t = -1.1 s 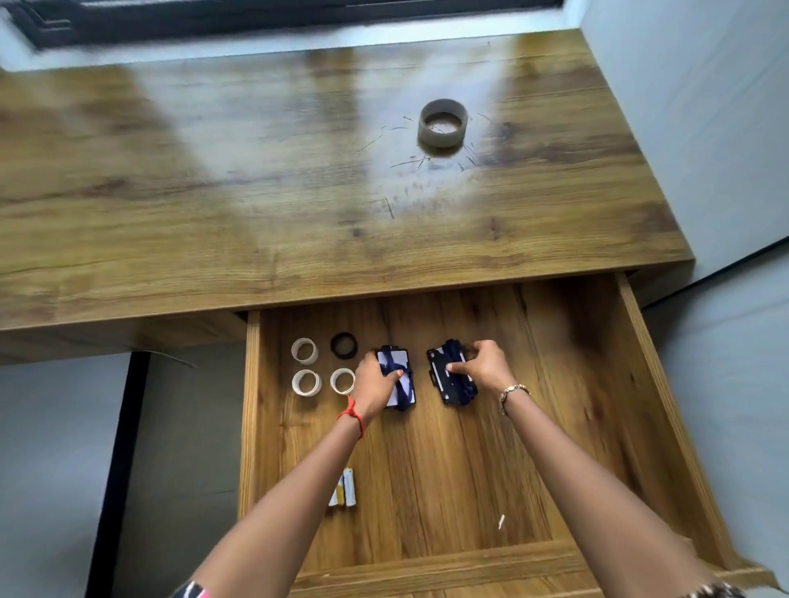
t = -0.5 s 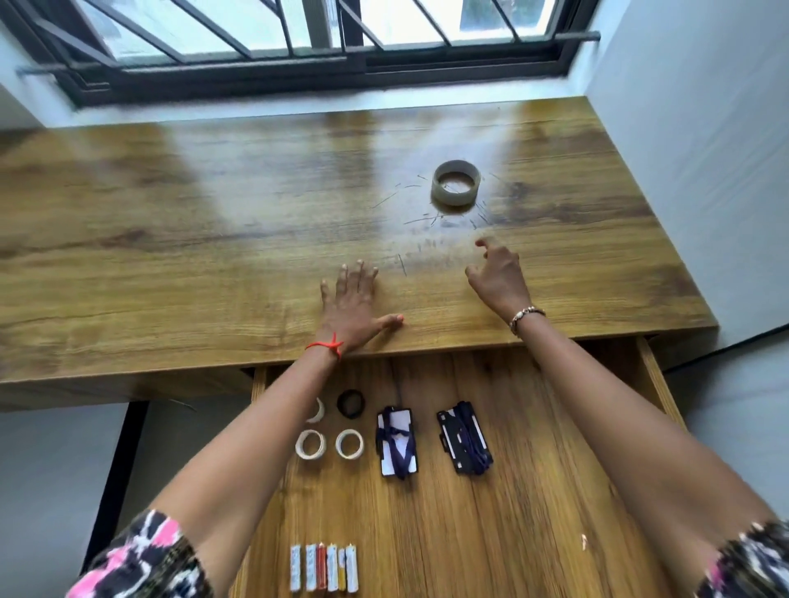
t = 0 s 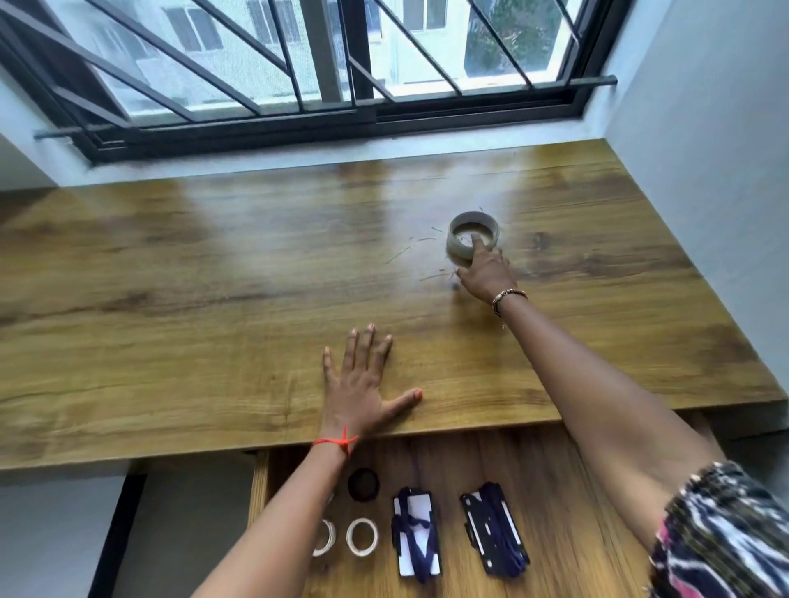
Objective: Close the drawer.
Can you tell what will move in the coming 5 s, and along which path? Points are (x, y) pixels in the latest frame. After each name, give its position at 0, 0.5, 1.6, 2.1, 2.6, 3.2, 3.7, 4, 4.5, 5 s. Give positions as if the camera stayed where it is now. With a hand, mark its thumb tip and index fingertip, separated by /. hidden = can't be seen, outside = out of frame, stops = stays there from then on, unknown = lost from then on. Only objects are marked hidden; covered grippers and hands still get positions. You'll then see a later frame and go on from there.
wooden drawer: (469, 543) (469, 543) (469, 543) (502, 565) (500, 561) (489, 499) (477, 464) (476, 456) (455, 449) hidden
large clear tape roll: (472, 235) (484, 277) (611, 551) (612, 566) (612, 566) (612, 566) hidden hidden hidden hidden
left hand: (420, 391)/(388, 331) (423, 393)/(389, 329) outside outside outside outside (400, 546)/(380, 458) (396, 478)/(368, 403) (387, 451)/(376, 383) (387, 432)/(378, 378)
right hand: (460, 269)/(475, 239) (485, 304)/(502, 290) (608, 590)/(619, 555) outside outside outside (469, 530)/(490, 452) (468, 484)/(480, 398) (458, 441)/(460, 382) (462, 422)/(458, 379)

